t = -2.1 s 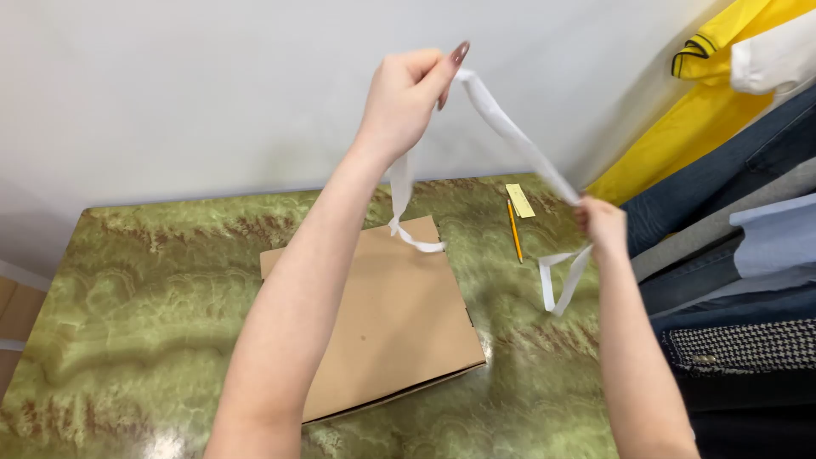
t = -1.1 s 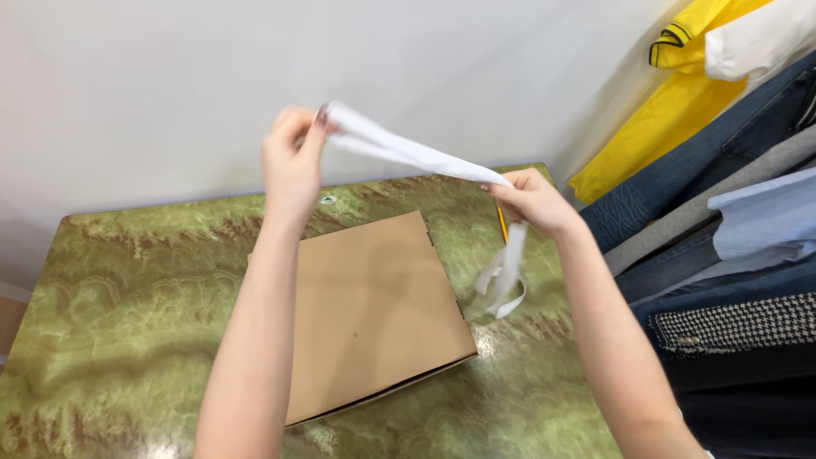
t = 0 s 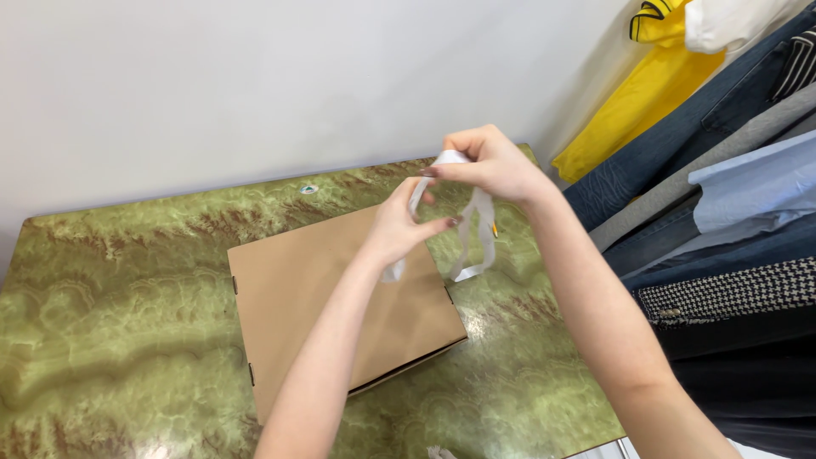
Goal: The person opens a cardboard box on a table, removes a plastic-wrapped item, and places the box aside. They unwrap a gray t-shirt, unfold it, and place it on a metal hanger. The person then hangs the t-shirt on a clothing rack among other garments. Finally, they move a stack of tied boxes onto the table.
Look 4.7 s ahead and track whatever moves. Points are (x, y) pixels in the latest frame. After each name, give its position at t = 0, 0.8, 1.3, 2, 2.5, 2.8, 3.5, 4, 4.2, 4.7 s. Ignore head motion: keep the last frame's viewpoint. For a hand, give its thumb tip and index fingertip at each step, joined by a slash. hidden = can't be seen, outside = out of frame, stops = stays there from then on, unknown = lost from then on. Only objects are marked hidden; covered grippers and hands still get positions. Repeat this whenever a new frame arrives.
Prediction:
white ribbon: (449, 163) (447, 187) (437, 203) (443, 219) (446, 233) (500, 220) (547, 182) (516, 170) stops
left hand: (456, 223)/(437, 186) (422, 212)/(414, 223) (442, 215)/(435, 207) (426, 208)/(420, 205) (448, 209)/(449, 202) (457, 208)/(442, 185) (429, 227)/(408, 205) (425, 217)/(402, 198) (424, 218)/(403, 199) (399, 241)/(375, 225)
right hand: (425, 174)/(446, 181) (525, 149)/(527, 163) (419, 256)/(425, 169) (425, 228)/(440, 240) (409, 255)/(408, 237) (474, 229)/(476, 236) (536, 180)/(539, 188) (511, 168)/(526, 159) (507, 170)/(529, 152) (513, 188)/(525, 172)

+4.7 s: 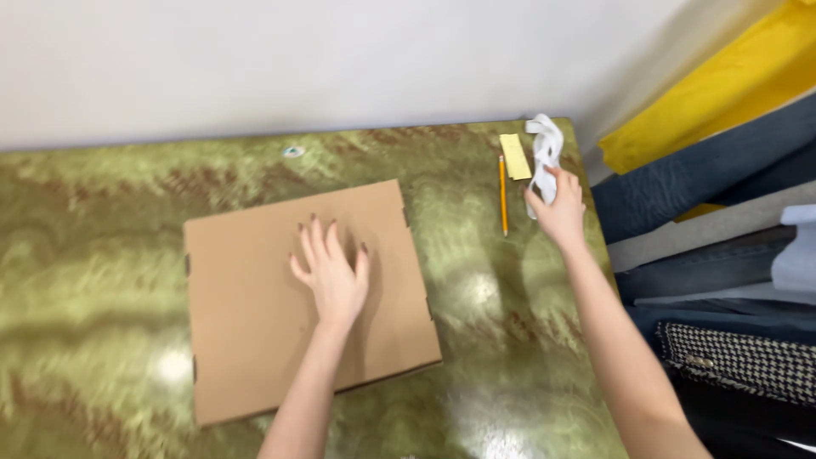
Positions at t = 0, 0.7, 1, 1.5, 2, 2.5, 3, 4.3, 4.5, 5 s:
plain cardboard box with hinged lid: (306, 296) (311, 282) (314, 284) (339, 245) (97, 220) (225, 270) (240, 261) (245, 282) (249, 289) (207, 315)
left hand: (362, 249)/(334, 227) (203, 384)/(188, 387) (175, 390)/(172, 386) (199, 367)/(216, 357) outside outside (43, 349)/(57, 335) (48, 413)/(74, 396) (45, 418)/(78, 410) outside
right hand: (527, 190)/(547, 169) (392, 333)/(411, 321) (380, 350)/(394, 332) (294, 368)/(343, 312) outside (326, 274)/(366, 252) (322, 302)/(342, 299) (274, 379)/(322, 372) (274, 392)/(330, 383) (235, 443)/(287, 394)

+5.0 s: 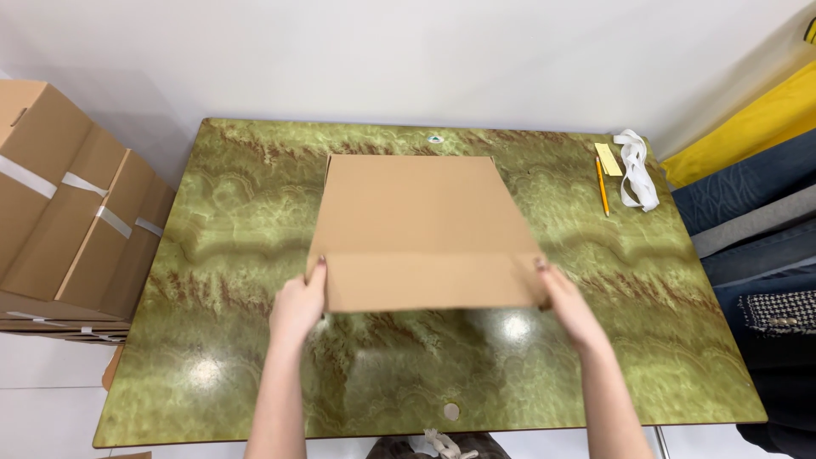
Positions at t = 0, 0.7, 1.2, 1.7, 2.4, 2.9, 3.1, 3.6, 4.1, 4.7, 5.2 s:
plain cardboard box with hinged lid: (421, 229) (422, 194) (416, 168) (420, 165) (325, 152) (289, 144) (281, 137) stops
clear plastic bag with gray t-shirt: hidden (420, 207) (420, 207) (420, 207) (420, 207) (420, 207) (420, 207) (301, 193) (308, 201) (319, 201) (490, 202)
left hand: (333, 258)/(319, 285) (360, 274)/(332, 247) (356, 273)/(333, 246) (353, 273)/(329, 244) (242, 258)/(222, 231) (189, 245)/(171, 217) (183, 225)/(170, 202) (232, 172)/(209, 175) (239, 174)/(233, 180) (236, 161)/(239, 156) (442, 183)/(439, 183)
right hand: (532, 265)/(533, 259) (529, 89)/(590, 57) (480, 104)/(527, 65) (469, 153)/(495, 127) (353, 136)/(388, 112) (305, 136)/(347, 112) (328, 138)/(362, 108) (312, 170)/(348, 161) (322, 172)/(338, 182) (363, 179)/(366, 179) (527, 181)/(539, 181)

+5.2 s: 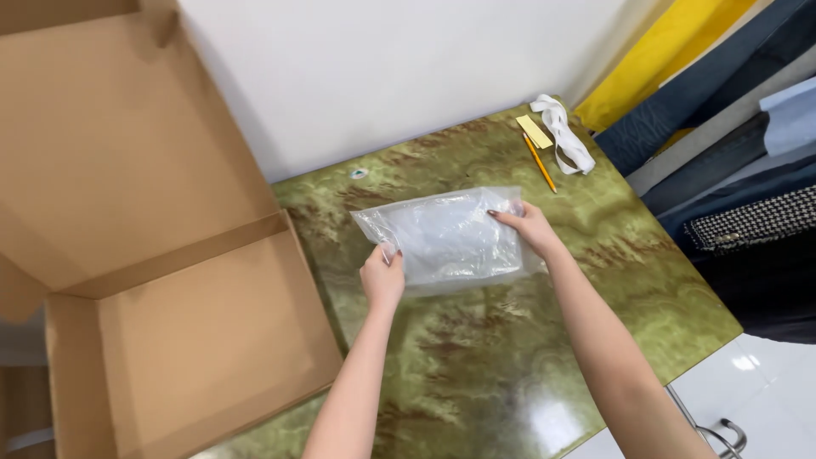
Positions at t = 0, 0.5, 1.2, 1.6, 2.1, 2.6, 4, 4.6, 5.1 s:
plain cardboard box with hinged lid: (166, 270) (166, 270) (166, 270) (182, 263) (174, 282) (212, 336) (214, 360) (171, 348) (180, 281)
clear plastic bag with gray t-shirt: (449, 237) (458, 242) (465, 247) stops
left hand: (398, 254)/(393, 252) (448, 263)/(425, 237) (54, 251)/outside outside outside outside outside outside outside
right hand: (489, 219)/(498, 211) (473, 236)/(485, 211) (298, 197)/(322, 148) (240, 146)/(255, 157) (249, 197)/(264, 210) (326, 307)/(321, 281) (291, 419)/(320, 357) (316, 331)/(311, 266) (301, 234)/(313, 248)

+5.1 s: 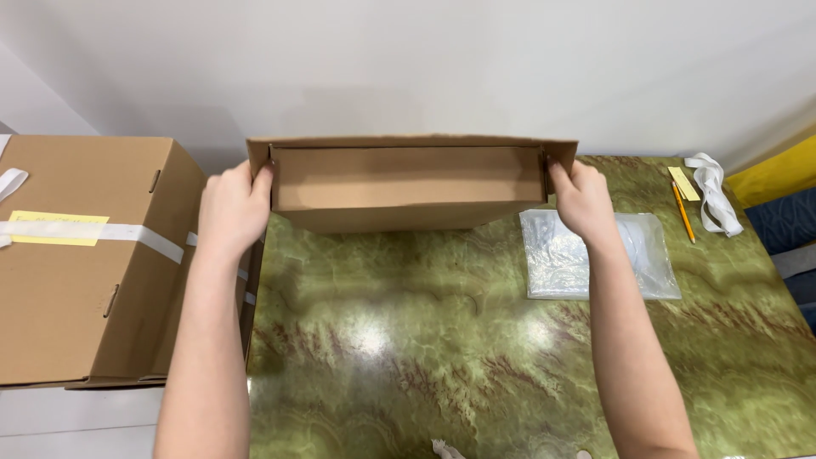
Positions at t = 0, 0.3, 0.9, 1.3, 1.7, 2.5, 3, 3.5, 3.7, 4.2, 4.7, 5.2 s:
plain cardboard box with hinged lid: (408, 185) (407, 177) (408, 177) (415, 200) (390, 218) (354, 188) (343, 192) stops
clear plastic bag with gray t-shirt: (612, 252) (612, 252) (612, 252) (612, 252) (612, 252) (612, 252) (612, 252) (597, 249) (600, 246) (628, 251) (630, 254) (646, 271)
left hand: (270, 166)/(269, 179) (268, 152)/(261, 173) (288, 154)/(290, 134) (292, 207)/(272, 168) (330, 281)/(297, 256) (335, 237)/(311, 215) (471, 289)/(459, 259) (557, 286)/(529, 281) (574, 274)/(540, 270) (611, 240)/(569, 225) (634, 286)/(600, 273) (558, 284)/(563, 294)
right hand: (553, 166)/(547, 183) (552, 146)/(555, 173) (551, 157)/(536, 140) (532, 208)/(562, 165) (471, 289)/(497, 241) (411, 238)/(434, 209) (523, 278)/(532, 255) (656, 268)/(688, 264) (651, 277)/(660, 274) (701, 305)/(694, 303) (693, 276)/(696, 277) (670, 372)/(669, 364)

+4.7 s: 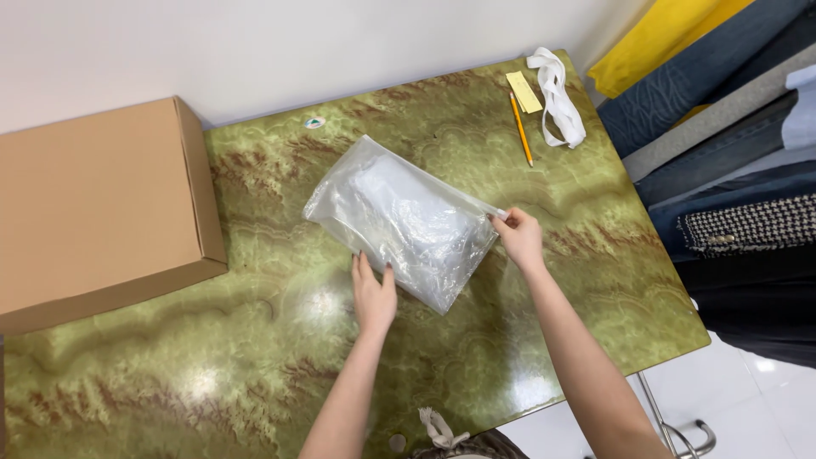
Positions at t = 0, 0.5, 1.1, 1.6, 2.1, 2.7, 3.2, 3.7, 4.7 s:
clear plastic bag with gray t-shirt: (403, 221) (360, 262) (353, 271) (376, 213) (369, 220) (359, 227) (354, 231) (366, 234) (364, 245)
left hand: (391, 266)/(365, 254) (280, 296)/(317, 293) (293, 348)/(303, 352) (349, 301)/(354, 304) (330, 316)/(338, 322) (348, 344)/(349, 358) (338, 344)/(337, 355) (303, 306)/(306, 318) (248, 273)/(255, 279)
right hand: (494, 223)/(498, 223) (347, 406)/(355, 392) (389, 241)/(383, 210) (415, 192)/(419, 160) (381, 327)/(380, 348) (348, 348)/(346, 365) (339, 357)/(343, 373) (372, 385)/(381, 405) (315, 359)/(337, 366)

